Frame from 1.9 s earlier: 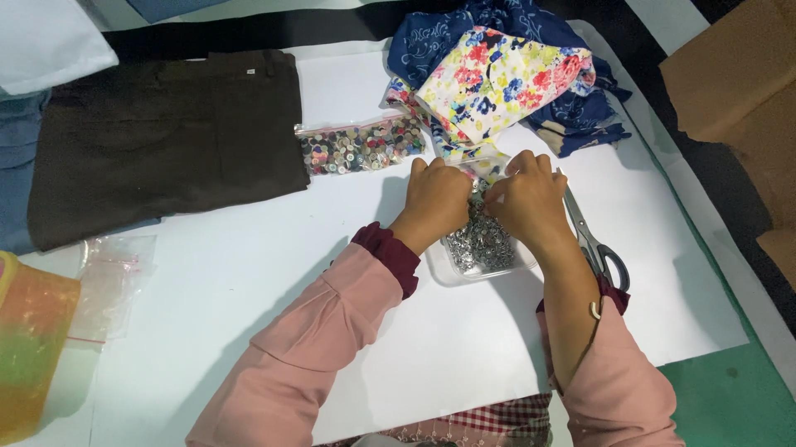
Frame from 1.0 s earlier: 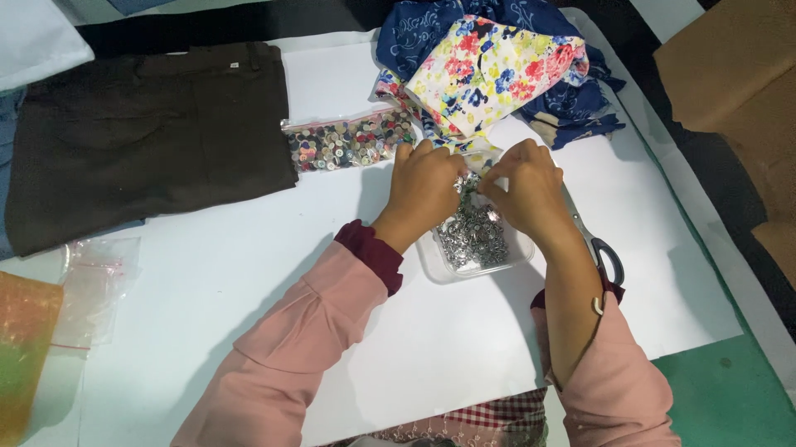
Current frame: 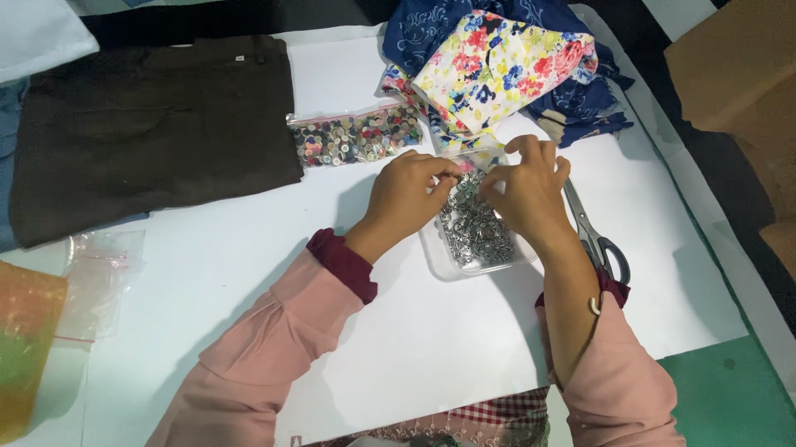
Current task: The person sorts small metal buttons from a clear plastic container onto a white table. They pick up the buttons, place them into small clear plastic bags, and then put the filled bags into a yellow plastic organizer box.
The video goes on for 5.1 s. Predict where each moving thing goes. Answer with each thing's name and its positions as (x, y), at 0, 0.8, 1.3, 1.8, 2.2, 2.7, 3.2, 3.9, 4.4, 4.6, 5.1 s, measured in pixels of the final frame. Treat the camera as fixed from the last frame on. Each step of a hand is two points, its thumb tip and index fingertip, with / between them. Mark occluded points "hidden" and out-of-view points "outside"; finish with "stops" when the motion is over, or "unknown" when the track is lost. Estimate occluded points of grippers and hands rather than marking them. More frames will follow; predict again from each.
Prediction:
dark metal button: hidden (339, 223) (328, 236) (338, 248) hidden hidden hidden hidden hidden hidden hidden
left hand: (450, 182)/(456, 176) (331, 227)/(337, 219) (327, 244)/(330, 232) (329, 241)/(332, 232) (416, 212)/(419, 202) (448, 183)/(453, 190) (441, 178)/(444, 183) (437, 173)/(447, 168) (439, 189)/(446, 193) (439, 191)/(444, 192) (438, 197)/(442, 201)
right hand: (488, 196)/(487, 190) (420, 195)/(426, 186) (352, 236)/(344, 233) (380, 222)/(364, 209) (469, 189)/(464, 182) (475, 186)/(474, 181) (476, 182)/(475, 177) (472, 191)/(465, 186) (476, 183)/(469, 182) (466, 194)/(459, 188) (493, 202)/(486, 191)

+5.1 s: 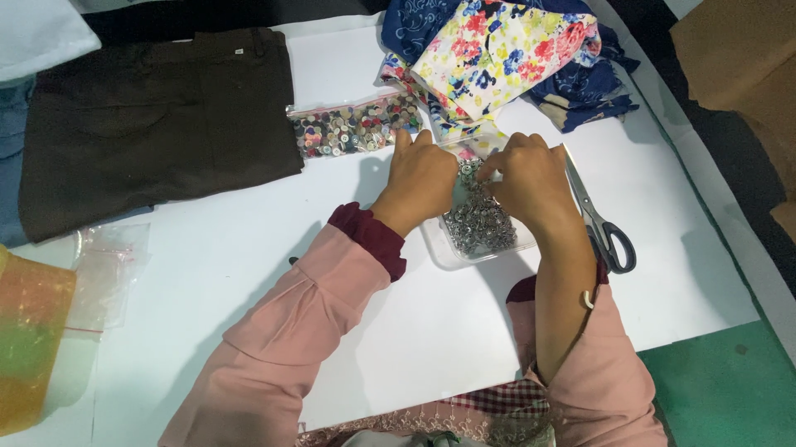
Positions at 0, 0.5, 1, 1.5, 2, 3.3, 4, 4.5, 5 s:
dark metal button: hidden hidden hidden hidden hidden (434, 161) (442, 191) (447, 189) (450, 196)
left hand: (437, 188)/(440, 192) (455, 185)/(455, 182) (453, 204)/(454, 201) (449, 187)/(458, 186) (439, 185)/(444, 188) (428, 166)/(433, 157) (439, 196)/(445, 187) (445, 194)/(449, 186) (446, 202)/(450, 194)
right hand: (492, 191)/(484, 180) (495, 191)/(486, 180) (508, 210)/(501, 192) (498, 175)/(499, 169) (507, 180)/(501, 171) (479, 173)/(474, 167) (478, 187)/(477, 181) (488, 203)/(482, 195) (516, 219)/(503, 207)

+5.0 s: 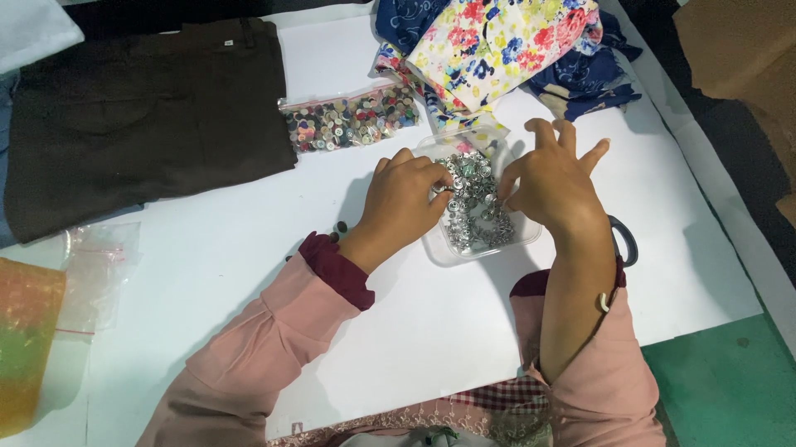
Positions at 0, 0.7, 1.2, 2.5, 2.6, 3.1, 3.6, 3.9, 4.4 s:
dark metal button: (446, 189) (451, 192) (452, 196) (460, 196) (458, 193) (454, 177) (450, 161) (442, 150) (432, 151)
left hand: (443, 195)/(447, 187) (446, 195)/(451, 190) (446, 199)/(452, 194) (456, 200)/(461, 194) (454, 197)/(461, 186) (450, 183)/(452, 176) (447, 167)/(449, 158) (441, 158)/(441, 149) (429, 156)/(430, 149)
right hand: (515, 212)/(501, 200) (501, 175)/(494, 159) (501, 164)/(498, 155) (498, 164)/(492, 153) (493, 164)/(482, 151) (499, 164)/(491, 154) (486, 163)/(481, 151) (478, 167)/(475, 161) (475, 164)/(472, 155)

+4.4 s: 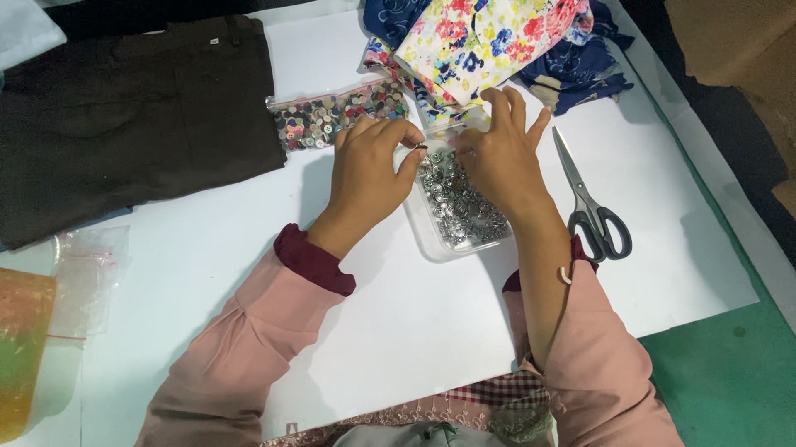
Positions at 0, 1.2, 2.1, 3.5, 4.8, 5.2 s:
small clear zip bag: hidden hidden hidden (86, 353) (142, 238) (212, 212)
dark metal button: (420, 147) (317, 215) (304, 242) stops
left hand: (418, 152)/(418, 144) (309, 218)/(312, 214) (91, 329)/(88, 308) (84, 363)/(62, 334) (163, 228)/(140, 241) (214, 210)/(206, 218)
right hand: (466, 158)/(462, 150) (453, 188)/(452, 182) (230, 349)/(236, 346) (108, 335)/(110, 328) (153, 233)/(142, 219) (209, 211)/(212, 207)

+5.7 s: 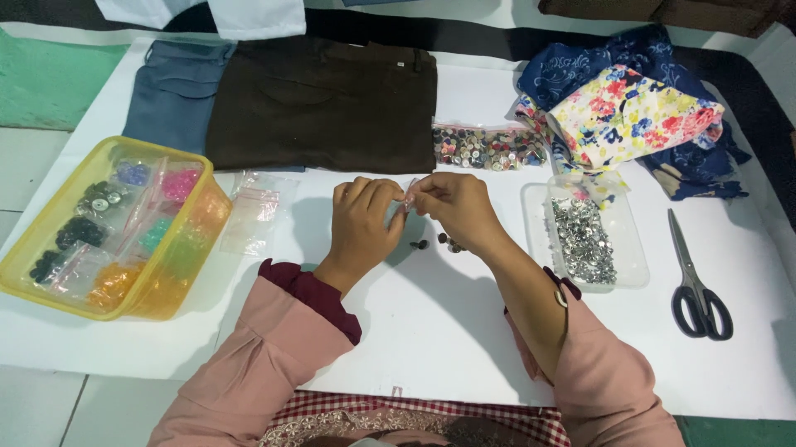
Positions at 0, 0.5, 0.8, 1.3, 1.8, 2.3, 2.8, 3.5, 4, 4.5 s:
small clear zip bag: (405, 201) (402, 211) (402, 203) (401, 203) (401, 202) (402, 204) (396, 211) (386, 193) (386, 192) (393, 202)
dark metal button: (414, 245) (414, 245) (414, 245) (414, 245) (414, 245) (414, 245) (414, 245) (415, 241) (423, 214) hidden
left hand: (398, 205)/(401, 200) (417, 217)/(413, 182) (413, 206)/(401, 180) (416, 211)/(403, 179) (414, 211)/(402, 178) (421, 214)/(404, 180) (425, 217)/(411, 185) (410, 197)/(385, 167) (412, 198)/(387, 168) (420, 211)/(401, 175)
right hand: (412, 196)/(413, 195) (414, 211)/(410, 200) (456, 202)/(446, 192) (463, 233)/(454, 227) (451, 237)/(442, 234) (425, 193)/(425, 185) (412, 201)/(409, 189) (425, 248)/(415, 240) (432, 219)/(423, 218) (431, 183)/(431, 172)

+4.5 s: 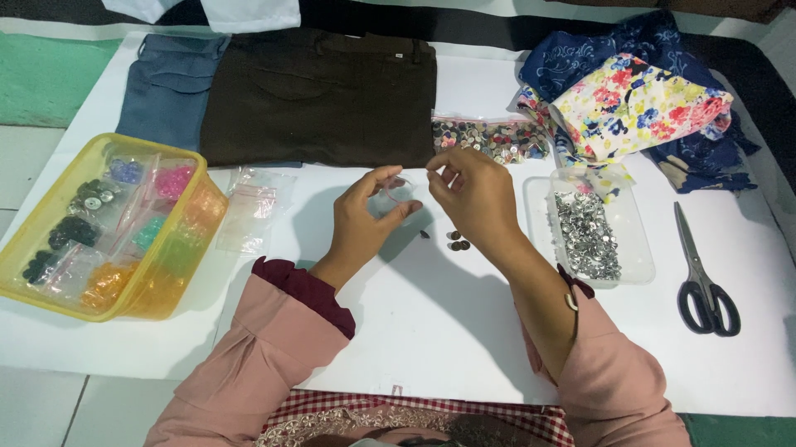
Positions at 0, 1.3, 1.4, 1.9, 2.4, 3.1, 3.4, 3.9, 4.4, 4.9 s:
small clear zip bag: (392, 197) (400, 202) (400, 203) (403, 205) (409, 205) (390, 220) (322, 233) (80, 226) (121, 180) hidden
dark metal button: (455, 235) (455, 233) (454, 234) (448, 197) hidden hidden hidden hidden hidden hidden
left hand: (420, 206)/(399, 169) (422, 210)/(406, 178) (422, 210)/(406, 178) (424, 212)/(410, 180) (431, 212)/(421, 184) (392, 231)/(385, 209) (327, 260)/(323, 240) (72, 217)/(65, 214) (94, 187)/(105, 187) (203, 137)/(212, 133)
right hand: (431, 177)/(430, 166) (459, 252)/(448, 233) (462, 249)/(450, 235) (450, 207)/(445, 194) (439, 185)/(423, 178) (392, 194)/(392, 171) (312, 204)/(307, 180) (139, 205)/(98, 206) (142, 172)/(145, 176) (245, 201)/(233, 199)

